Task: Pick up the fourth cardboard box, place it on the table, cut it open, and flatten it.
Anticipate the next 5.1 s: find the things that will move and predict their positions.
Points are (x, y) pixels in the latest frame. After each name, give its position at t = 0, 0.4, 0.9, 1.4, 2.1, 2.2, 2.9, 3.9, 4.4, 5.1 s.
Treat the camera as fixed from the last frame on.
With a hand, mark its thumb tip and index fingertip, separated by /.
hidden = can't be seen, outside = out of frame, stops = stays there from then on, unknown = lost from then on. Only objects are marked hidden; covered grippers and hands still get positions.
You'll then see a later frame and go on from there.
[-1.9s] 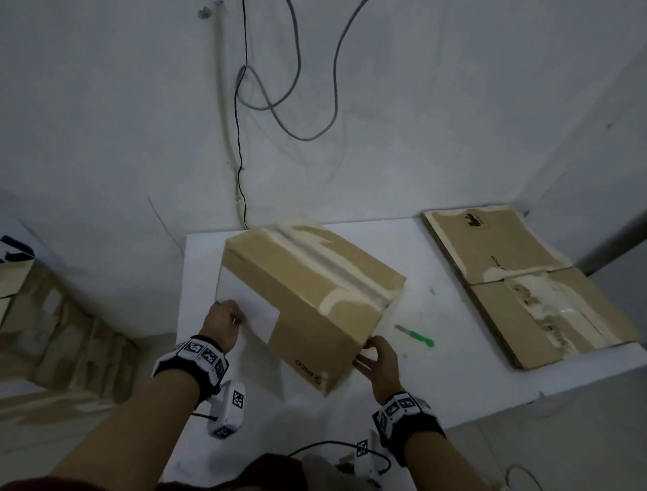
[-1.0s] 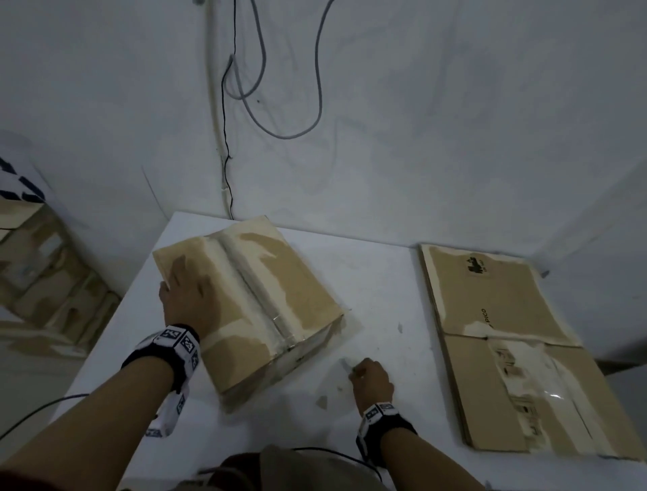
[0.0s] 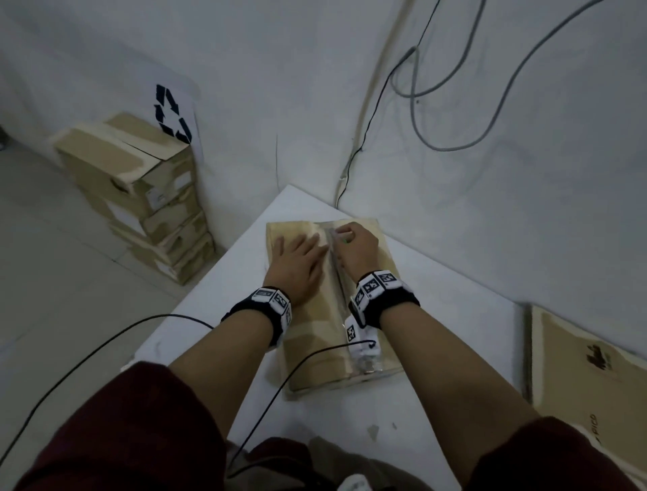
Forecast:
brown PICO cardboard box: (332, 302) (332, 302) (334, 302) (346, 308) (339, 310) (339, 310) (340, 317) stops
green utility knife: (343, 235) (338, 239) (334, 249) (352, 303) (371, 368) (379, 390) (400, 409) (389, 411) (394, 405) (388, 407)
left hand: (322, 260)/(326, 246) (322, 263)/(324, 249) (322, 262)/(324, 248) (329, 286)/(334, 268) (329, 309)/(331, 290) (330, 308)/(333, 287) (358, 390)/(373, 352) (350, 394)/(372, 355) stops
right hand: (336, 228)/(335, 234) (332, 239)/(334, 239) (334, 249)/(333, 254) (351, 297)/(346, 303) (367, 363)/(366, 366) (371, 381)/(368, 384) (392, 385)/(385, 385) (384, 384)/(385, 387) (388, 378)/(388, 383) (383, 384)/(385, 392)

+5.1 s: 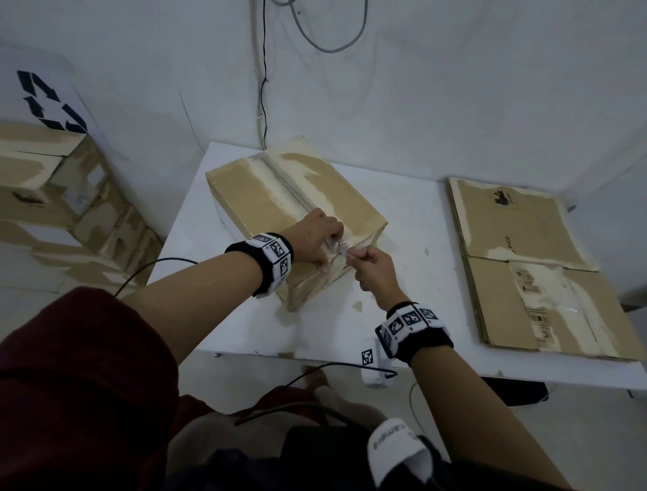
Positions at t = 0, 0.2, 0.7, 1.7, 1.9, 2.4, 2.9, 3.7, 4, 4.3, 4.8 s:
brown PICO cardboard box: (296, 217) (294, 217) (288, 223) (283, 220) (284, 220) (283, 220) (283, 221) (284, 220) (284, 221) (285, 220) (294, 224)
green utility knife: (355, 256) (355, 256) (378, 255) (341, 278) (337, 275) (331, 273) (328, 272) (352, 266) (340, 274) (328, 275) (394, 253)
left hand: (326, 268)/(334, 241) (328, 263)/(334, 238) (332, 262)/(335, 237) (318, 241)/(298, 234) (315, 240)/(298, 231) (314, 241)/(301, 235) (319, 243)/(301, 244) (328, 250)/(306, 237) (327, 250)/(305, 239) (327, 248)/(305, 239) (324, 244)/(315, 234)
right hand: (350, 256)/(353, 259) (345, 258)/(346, 262) (377, 254)/(376, 256) (330, 269)/(330, 270) (325, 268)/(325, 270) (325, 267)/(325, 273) (322, 265)/(322, 268) (350, 262)/(350, 266) (340, 266)/(341, 269) (324, 263)/(326, 269) (394, 251)/(393, 256)

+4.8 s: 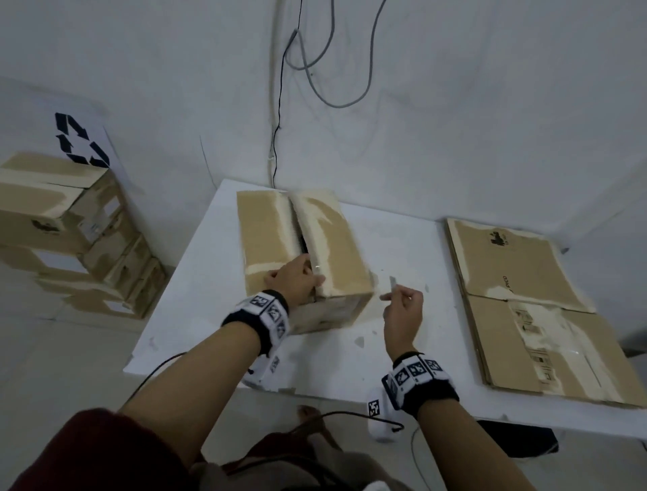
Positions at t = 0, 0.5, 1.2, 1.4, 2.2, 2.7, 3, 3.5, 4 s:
brown PICO cardboard box: (301, 258) (318, 277) (289, 280) (289, 280) (297, 272) (301, 268) (298, 275) stops
green utility knife: (396, 289) (411, 282) (368, 266) (370, 270) (385, 295) (393, 276) (389, 276) (393, 269) (388, 256)
left hand: (329, 278)/(320, 268) (300, 265)/(286, 262) (354, 306)/(343, 273) (354, 306)/(345, 274) (360, 287)/(355, 254) (387, 334)/(344, 305) (349, 331)/(351, 307) (355, 251)/(336, 252) (352, 243)/(345, 246)
right hand: (397, 287)/(395, 292) (409, 275)/(409, 283) (361, 268)/(360, 267) (362, 274)/(362, 273) (378, 303)/(375, 301) (391, 272)/(389, 278) (382, 275)/(379, 273) (377, 266)/(381, 267) (375, 256)/(378, 259)

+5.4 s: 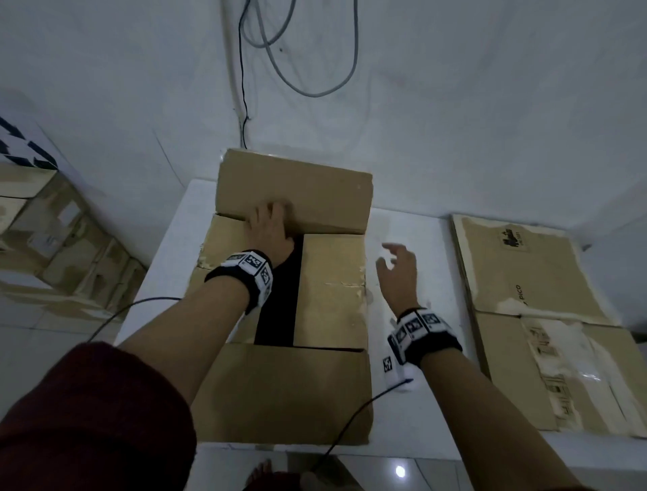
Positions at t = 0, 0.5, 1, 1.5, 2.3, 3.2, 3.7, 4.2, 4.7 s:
brown PICO cardboard box: (283, 296) (285, 310) (277, 310) (275, 313) (278, 301) (286, 298) (296, 292) (290, 293) (298, 281)
left hand: (289, 238)/(280, 207) (278, 258)/(266, 213) (160, 232)/(142, 183) (188, 320)/(185, 273) (139, 291)/(117, 278) (154, 234)/(208, 240) (324, 287)/(260, 221) (247, 288)/(238, 276) (251, 202)/(220, 212)
right hand: (381, 261)/(385, 247) (294, 278)/(344, 224) (398, 238)/(383, 246) (356, 333)/(370, 307) (290, 364)/(319, 358) (342, 255)/(353, 263) (351, 258)/(352, 277) (326, 262)/(344, 266) (333, 263)/(347, 266)

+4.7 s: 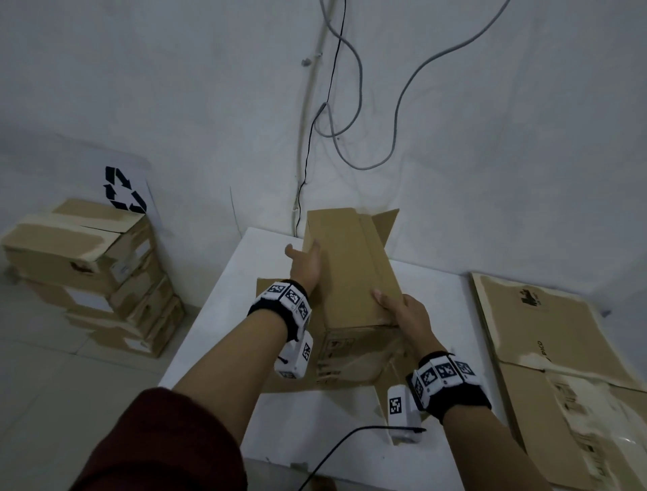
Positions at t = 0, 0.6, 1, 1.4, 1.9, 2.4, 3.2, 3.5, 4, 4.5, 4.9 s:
brown PICO cardboard box: (344, 304) (332, 293) (321, 311) (315, 325) (312, 324) (310, 325) (311, 331) stops
left hand: (315, 238)/(286, 246) (346, 298)/(310, 253) (292, 300)/(285, 303) (291, 308)/(234, 311) (301, 325)/(299, 306) (298, 385)/(292, 360) (302, 346)/(295, 327) (307, 293)/(301, 280) (310, 266)/(303, 253) (278, 304)/(266, 287) (268, 312)/(234, 308)
right hand: (374, 289)/(383, 296) (373, 251)/(375, 259) (336, 296)/(348, 292) (357, 322)/(393, 317) (332, 329)/(336, 309) (330, 383)/(339, 357) (331, 346)/(339, 329) (331, 293)/(338, 282) (330, 267)/(338, 257) (361, 314)/(367, 299) (364, 319)/(389, 320)

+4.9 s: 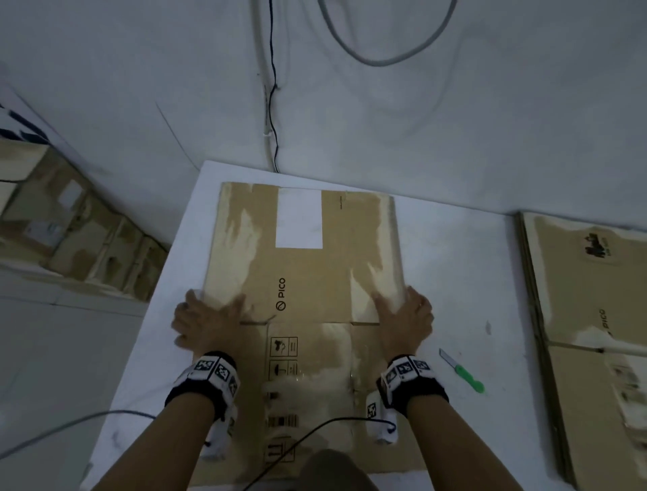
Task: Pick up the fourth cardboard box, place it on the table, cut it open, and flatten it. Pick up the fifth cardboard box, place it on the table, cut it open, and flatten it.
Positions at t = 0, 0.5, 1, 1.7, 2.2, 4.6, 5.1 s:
brown PICO cardboard box: (306, 324) (307, 363) (367, 383) outside outside hidden hidden
left hand: (244, 300)/(196, 297) (226, 343)/(209, 335) (275, 345)/(263, 334) (595, 318)/(569, 305) (586, 328)/(558, 315) unknown
right hand: (375, 296)/(407, 291) (397, 334)/(414, 321) (479, 358)/(494, 335) outside outside unknown

